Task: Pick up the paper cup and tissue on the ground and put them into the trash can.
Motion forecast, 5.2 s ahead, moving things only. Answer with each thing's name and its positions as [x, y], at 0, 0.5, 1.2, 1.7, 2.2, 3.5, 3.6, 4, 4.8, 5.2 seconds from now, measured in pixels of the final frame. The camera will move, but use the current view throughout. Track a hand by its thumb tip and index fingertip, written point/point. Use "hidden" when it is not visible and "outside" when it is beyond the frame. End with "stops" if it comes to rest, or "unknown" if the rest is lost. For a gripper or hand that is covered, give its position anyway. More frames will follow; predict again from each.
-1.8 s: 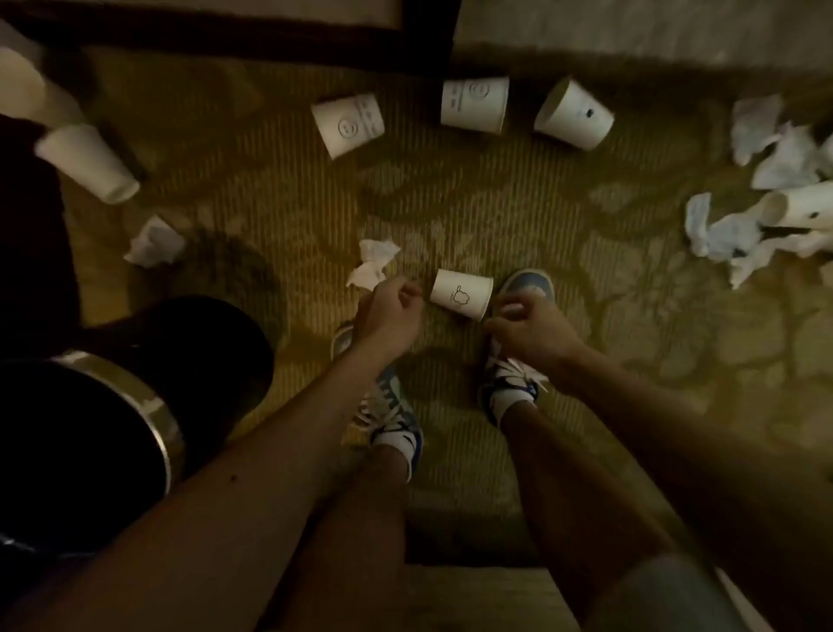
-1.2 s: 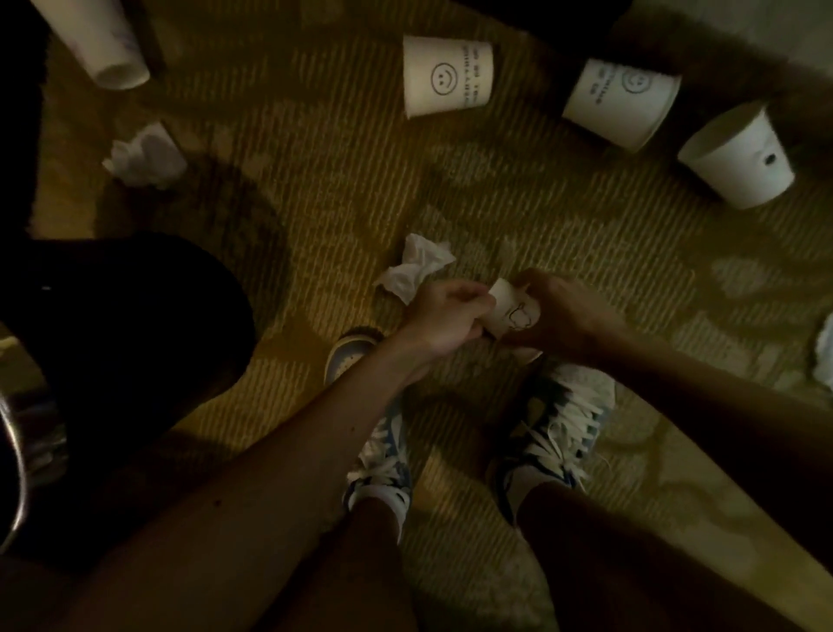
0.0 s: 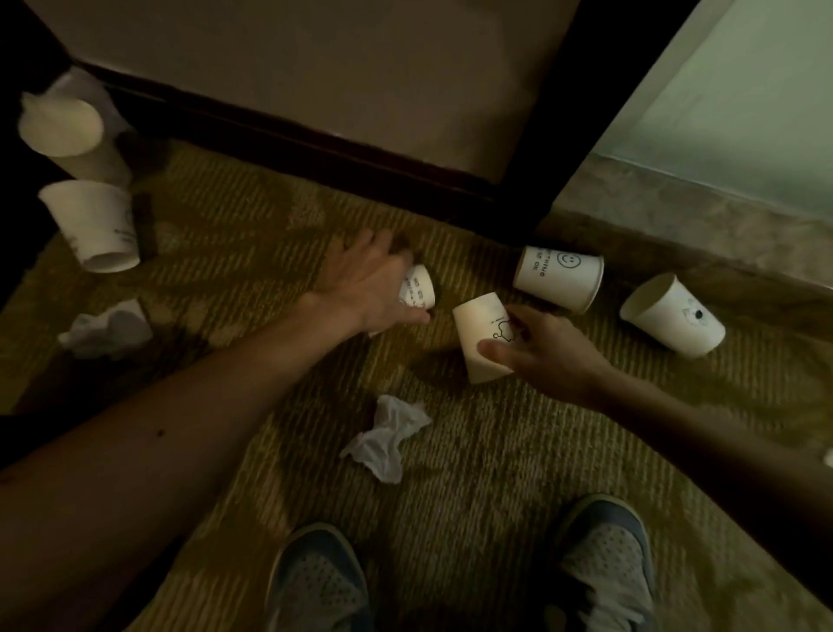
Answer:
white paper cup with thumbs-up print: [485, 337] [463, 350] [451, 377] [278, 159] hidden hidden hidden hidden hidden hidden
white smiley paper cup: [407, 292] [337, 387] [355, 466] [204, 307] hidden hidden hidden hidden hidden hidden
crumpled white tissue: [387, 437] [387, 437] [396, 420] [188, 143] hidden hidden hidden hidden hidden hidden
crumpled white tissue: [107, 331] [107, 331] [107, 331] [107, 331] [107, 331] [107, 331] [107, 331] [121, 316] [173, 233] [194, 227]
white smiley paper cup: [94, 224] [94, 224] [94, 224] [94, 224] [94, 224] [94, 224] [94, 224] [94, 224] [94, 224] [144, 237]
left hand: [431, 318]/[405, 263] [364, 331]/[379, 326] [399, 400]/[375, 438] [216, 108]/[226, 194] unknown
right hand: [479, 341]/[497, 301] [460, 346]/[479, 314] [451, 370]/[466, 343] [302, 147]/[330, 118] unknown

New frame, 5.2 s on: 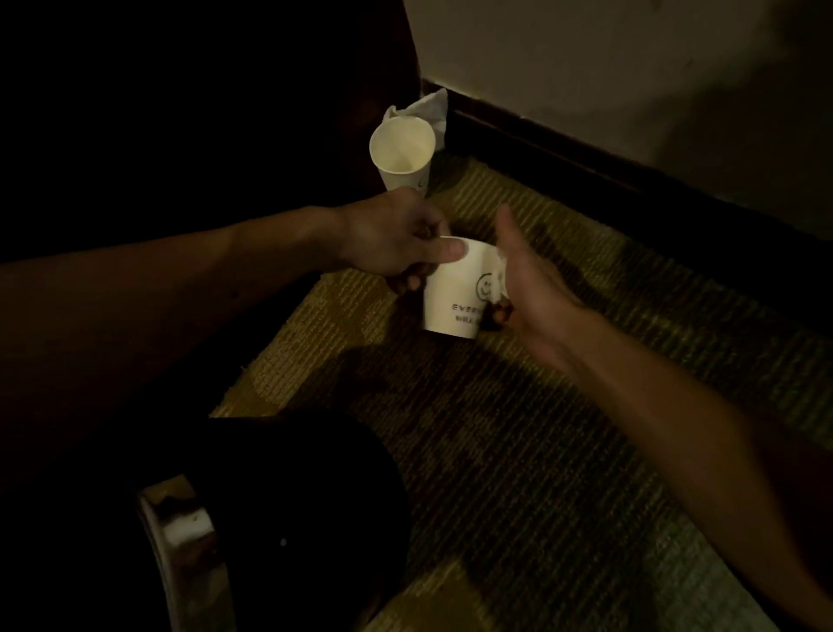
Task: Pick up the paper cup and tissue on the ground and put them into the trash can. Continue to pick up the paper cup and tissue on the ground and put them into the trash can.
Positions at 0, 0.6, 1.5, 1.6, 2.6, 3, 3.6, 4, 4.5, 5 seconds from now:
crumpled white tissue: [496, 276] [544, 233] hidden hidden hidden hidden hidden hidden hidden hidden
white smiley paper cup: [459, 287] [503, 277] [549, 275] [559, 277] [609, 281] [594, 243] hidden outside hidden hidden
white smiley paper cup: [404, 154] [399, 161] [483, 320] [493, 315] [526, 306] [487, 282] hidden outside hidden hidden
crumpled white tissue: [427, 112] [427, 112] [427, 112] [427, 112] [514, 263] [470, 213] hidden hidden hidden hidden
left hand: [461, 244]/[440, 264] [423, 209]/[406, 193] [489, 268]/[492, 276] [494, 258]/[504, 263] [548, 249]/[521, 277] [532, 318]/[505, 284] unknown
right hand: [497, 209]/[466, 259] [491, 221]/[483, 245] [554, 216]/[500, 247] [568, 219]/[512, 246] [635, 228]/[548, 248] [620, 177]/[515, 211] unknown

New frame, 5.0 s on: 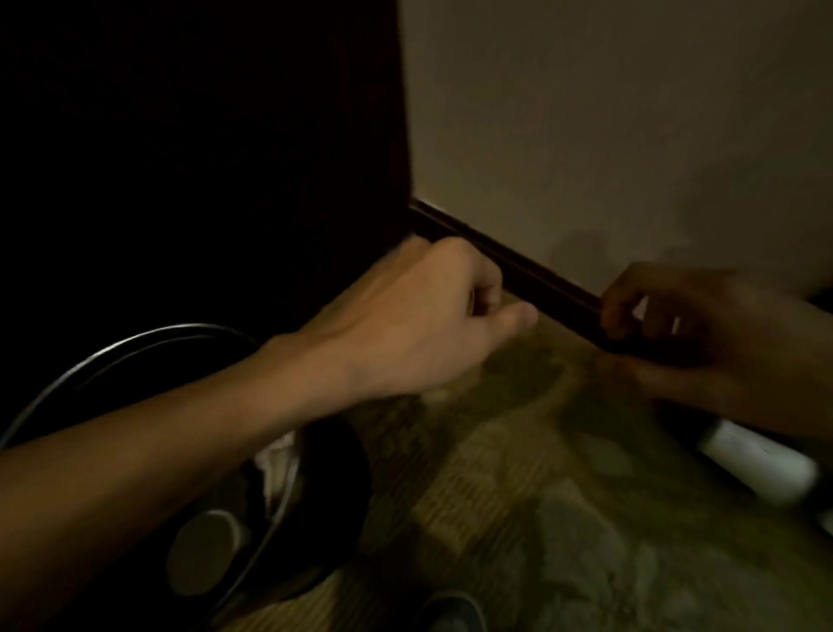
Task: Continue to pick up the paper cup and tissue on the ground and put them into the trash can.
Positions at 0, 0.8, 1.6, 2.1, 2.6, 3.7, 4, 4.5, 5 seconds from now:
white smiley paper cup: [759, 461] [759, 461] [773, 530] outside outside outside outside hidden [67, 554]
white koala paper cup: hidden outside outside outside outside outside outside hidden [109, 396]
white koala paper cup: hidden outside outside outside outside outside outside hidden [174, 465]
left hand: [540, 300]/[475, 330] [718, 476]/[722, 418] outside/[808, 515] outside outside outside outside unknown
right hand: [590, 365]/[584, 332] [789, 497]/[796, 486] outside outside outside outside outside unknown

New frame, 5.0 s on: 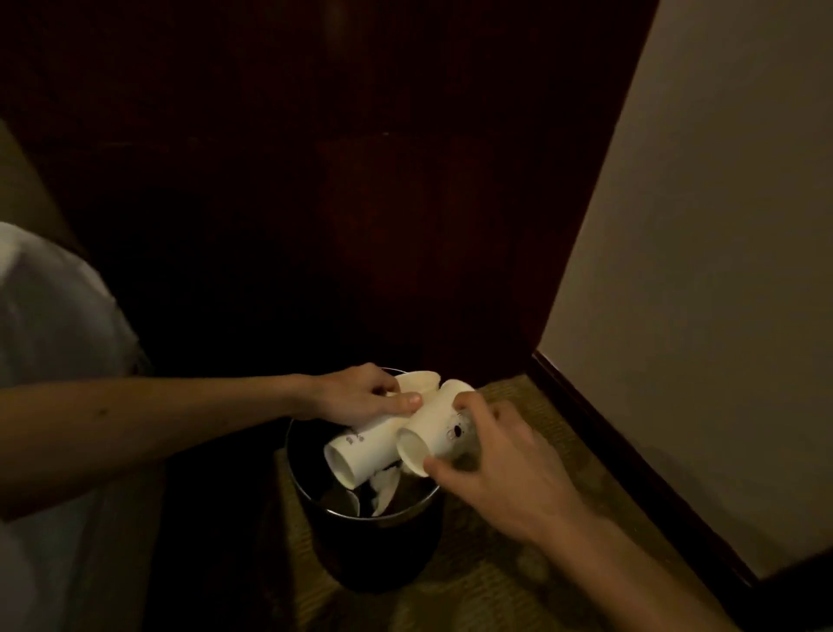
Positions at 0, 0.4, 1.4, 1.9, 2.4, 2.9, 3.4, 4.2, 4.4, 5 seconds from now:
white smiley paper cup: [367, 447] [349, 477] hidden hidden hidden hidden hidden hidden hidden hidden
white koala paper cup: [414, 391] [381, 433] hidden hidden hidden hidden hidden hidden hidden hidden
white koala paper cup: [437, 427] [398, 483] hidden hidden hidden hidden hidden hidden hidden hidden
left hand: [423, 397]/[403, 417] [380, 421]/[373, 434] outside outside outside unknown
right hand: [420, 460]/[448, 398] [394, 501]/[413, 437] outside unknown

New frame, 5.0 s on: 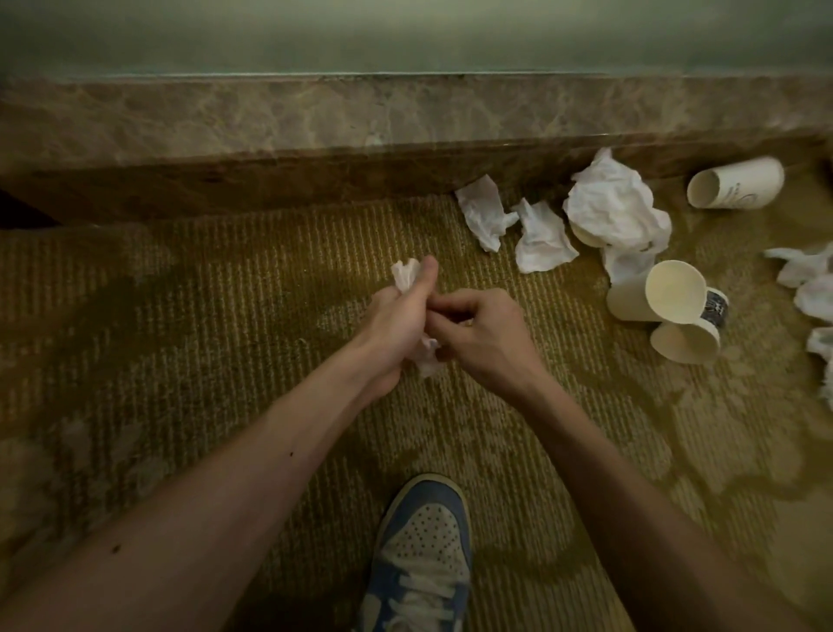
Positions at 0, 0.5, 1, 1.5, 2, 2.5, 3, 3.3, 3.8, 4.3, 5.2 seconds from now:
long twisted white tissue: [419, 319] [405, 317] [423, 325] [450, 300] [486, 313] [531, 292] [529, 286] [537, 334] [564, 354] [553, 348] hidden
small white tissue: [484, 211] [475, 209] [436, 282] hidden hidden hidden hidden hidden hidden hidden hidden
small white tissue: [543, 237] [543, 237] [543, 237] [541, 224] [499, 294] hidden hidden hidden hidden hidden hidden
large crumpled white tissue: [614, 205] [614, 205] [614, 205] [614, 205] [614, 205] [603, 195] [579, 232] [551, 286] [568, 284] [554, 292] hidden
cream-white paper cup: [661, 292] [661, 292] [661, 292] [661, 292] [661, 292] [661, 292] [661, 292] [661, 292] [661, 292] [650, 276] hidden
left hand: [429, 259]/[453, 294] [376, 245]/[401, 274] [414, 241]/[438, 237] [443, 241]/[458, 267] [492, 238]/[485, 239] [535, 227]/[536, 267] [528, 214]/[537, 251] [573, 222]/[577, 292] [600, 274]/[590, 304] [565, 280]/[556, 236] unknown
right hand: [419, 311]/[408, 302] [460, 255]/[469, 232] [446, 255]/[432, 298] [510, 247]/[509, 256] [523, 262]/[489, 305] [603, 209]/[603, 205] [620, 217]/[604, 258] [604, 252]/[558, 301] [650, 290]/[632, 300] [630, 297]/[640, 305] unknown

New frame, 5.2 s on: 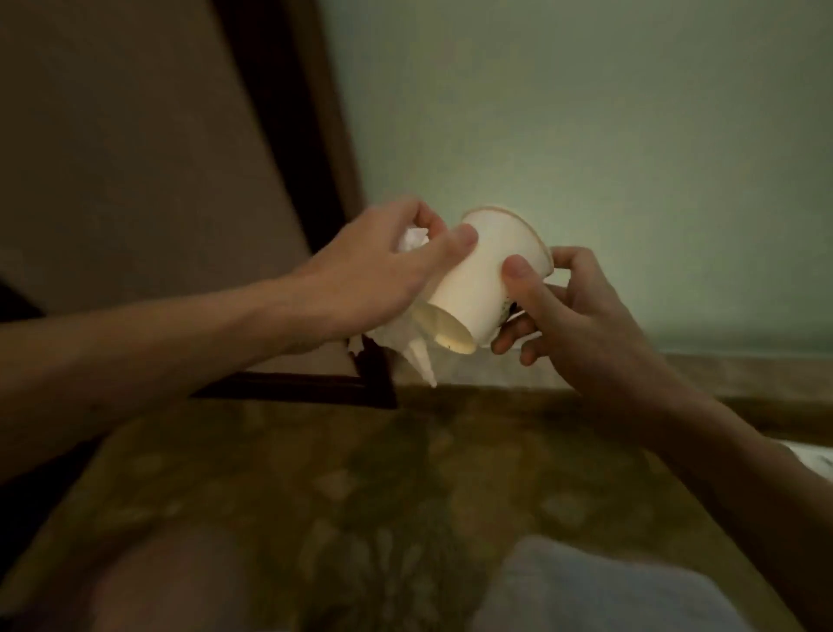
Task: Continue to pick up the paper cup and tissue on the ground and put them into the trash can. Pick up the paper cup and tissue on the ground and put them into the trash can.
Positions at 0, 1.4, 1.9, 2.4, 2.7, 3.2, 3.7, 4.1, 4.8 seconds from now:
long twisted white tissue: [404, 332] outside hidden hidden hidden hidden hidden hidden hidden
large crumpled white tissue: [411, 248] outside hidden hidden hidden hidden hidden hidden hidden
cream-white paper cup: [482, 278] outside hidden hidden hidden hidden hidden hidden hidden
black patterned paper cup: outside outside outside outside outside outside [792, 519] [749, 527] outside
white koala paper cup: [819, 472] [819, 472] [819, 472] [819, 472] [819, 472] [819, 472] [819, 472] [814, 469] outside
left hand: [474, 217]/[453, 246] outside [536, 375]/[481, 391] outside outside outside outside/[786, 501] [789, 520]/[760, 506] outside
right hand: [519, 264]/[521, 262] outside [611, 474]/[626, 448] outside outside outside outside [799, 474]/outside outside

